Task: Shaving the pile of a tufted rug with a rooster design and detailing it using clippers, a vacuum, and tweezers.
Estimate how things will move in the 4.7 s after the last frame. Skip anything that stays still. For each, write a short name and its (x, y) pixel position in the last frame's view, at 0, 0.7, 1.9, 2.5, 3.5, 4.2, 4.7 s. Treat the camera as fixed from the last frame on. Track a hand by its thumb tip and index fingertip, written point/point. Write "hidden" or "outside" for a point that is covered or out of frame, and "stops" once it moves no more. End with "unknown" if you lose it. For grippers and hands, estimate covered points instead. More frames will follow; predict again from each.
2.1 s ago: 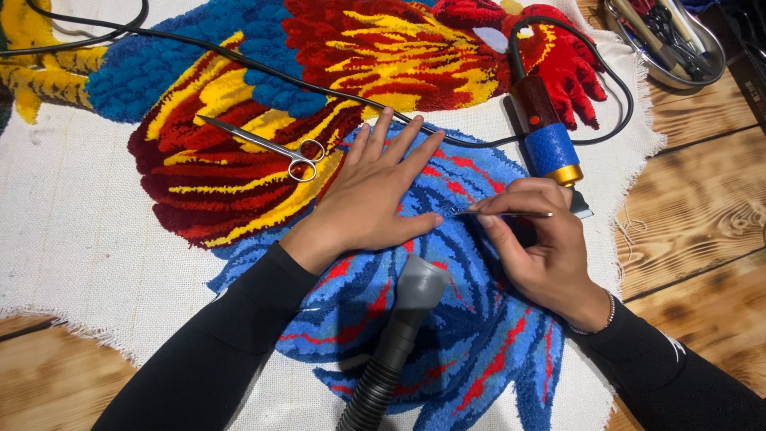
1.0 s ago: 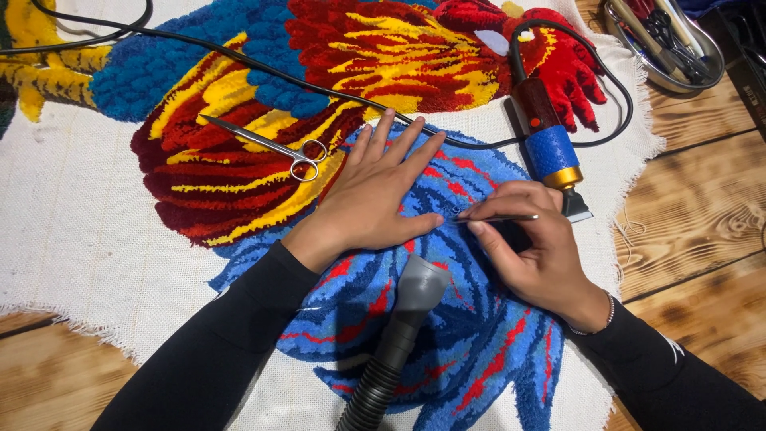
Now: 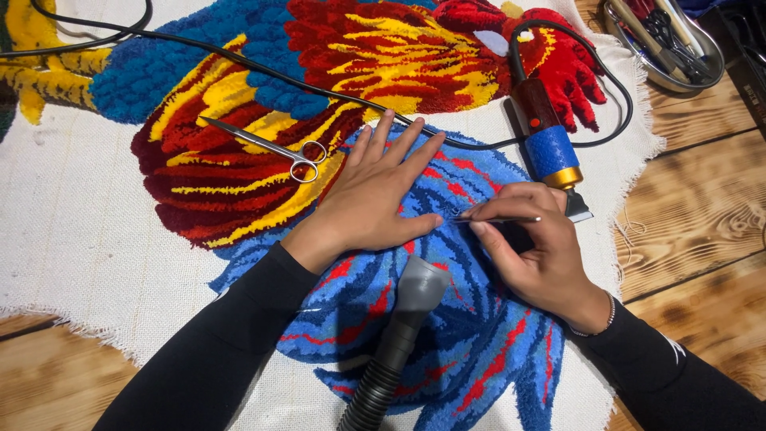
thin metal tweezers: (497, 219) (506, 216) (496, 216) (514, 204) (520, 226) (492, 229) (508, 223)
left hand: (437, 225)/(439, 133) (436, 224)/(438, 133) (436, 225)/(439, 134) (438, 234)/(439, 135) (455, 220)/(453, 145) (448, 224)/(446, 147) (449, 225)/(445, 146)
right hand: (473, 230)/(478, 218) (483, 224)/(490, 210) (474, 227)/(475, 211) (488, 209)/(491, 197) (497, 237)/(501, 223) (472, 244)/(476, 227) (483, 236)/(486, 223)

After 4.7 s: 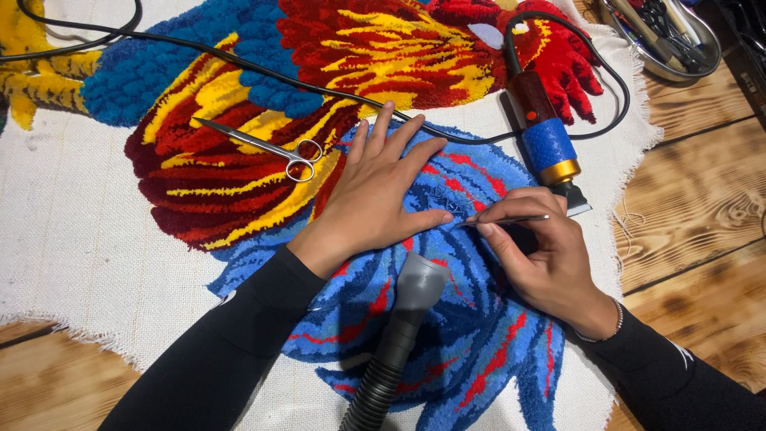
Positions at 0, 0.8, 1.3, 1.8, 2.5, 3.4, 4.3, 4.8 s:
thin metal tweezers: (505, 219) (493, 226) (493, 228) (496, 224) (521, 209) (501, 236) (502, 235) (505, 232)
left hand: (446, 222)/(440, 143) (446, 224)/(440, 142) (447, 225)/(440, 144) (446, 226)/(440, 144) (449, 230)/(454, 206) (456, 230)/(460, 165) (449, 267)/(464, 230) (448, 267)/(464, 227)
right hand: (480, 233)/(483, 220) (472, 239)/(474, 227) (474, 243)/(473, 227) (475, 236)/(476, 223) (498, 214)/(507, 200) (482, 253)/(484, 235) (482, 253)/(483, 235) (485, 248)/(486, 234)

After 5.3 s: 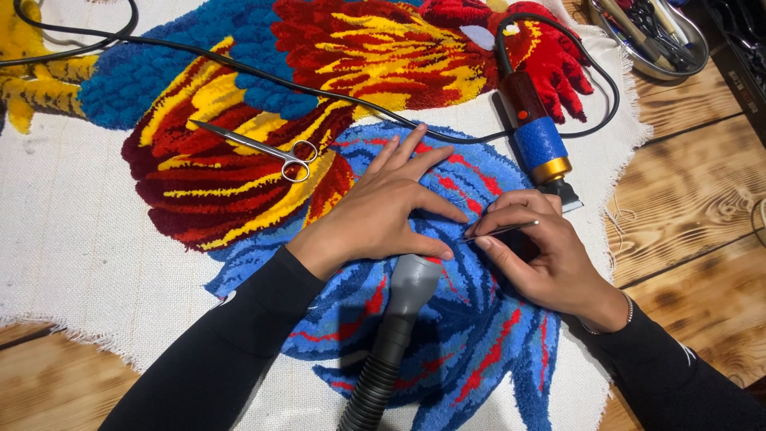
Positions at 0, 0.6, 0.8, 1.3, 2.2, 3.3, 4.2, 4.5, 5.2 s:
thin metal tweezers: (500, 231) (512, 222) (518, 217) (504, 227) (518, 216) (516, 218) (529, 211) (545, 207) (529, 219)
left hand: (447, 263)/(461, 222) (447, 265)/(462, 224) (449, 266)/(464, 225) (449, 265)/(465, 223) (449, 266)/(464, 225) (450, 265)/(466, 225) (449, 200)/(454, 191) (473, 232)/(475, 223) (446, 187)/(444, 178)
right hand: (482, 247)/(479, 233) (491, 239)/(492, 231) (501, 231)/(501, 219) (486, 245)/(485, 233) (504, 229)/(501, 219) (501, 233)/(500, 222) (510, 222)/(509, 205) (526, 216)/(530, 197) (511, 231)/(507, 214)

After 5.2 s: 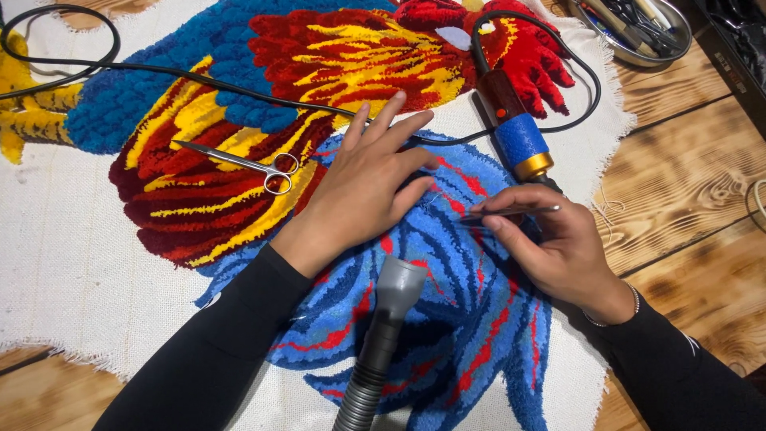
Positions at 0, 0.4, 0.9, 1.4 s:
thin metal tweezers: (510, 213) (507, 219) (502, 241) (493, 243)
left hand: (426, 186)/(424, 177) (439, 247)/(446, 171) (439, 237)/(456, 165) (438, 270)/(455, 230)
right hand: (492, 226)/(487, 209) (492, 237)/(485, 220) (486, 255)/(480, 242) (476, 259)/(472, 246)

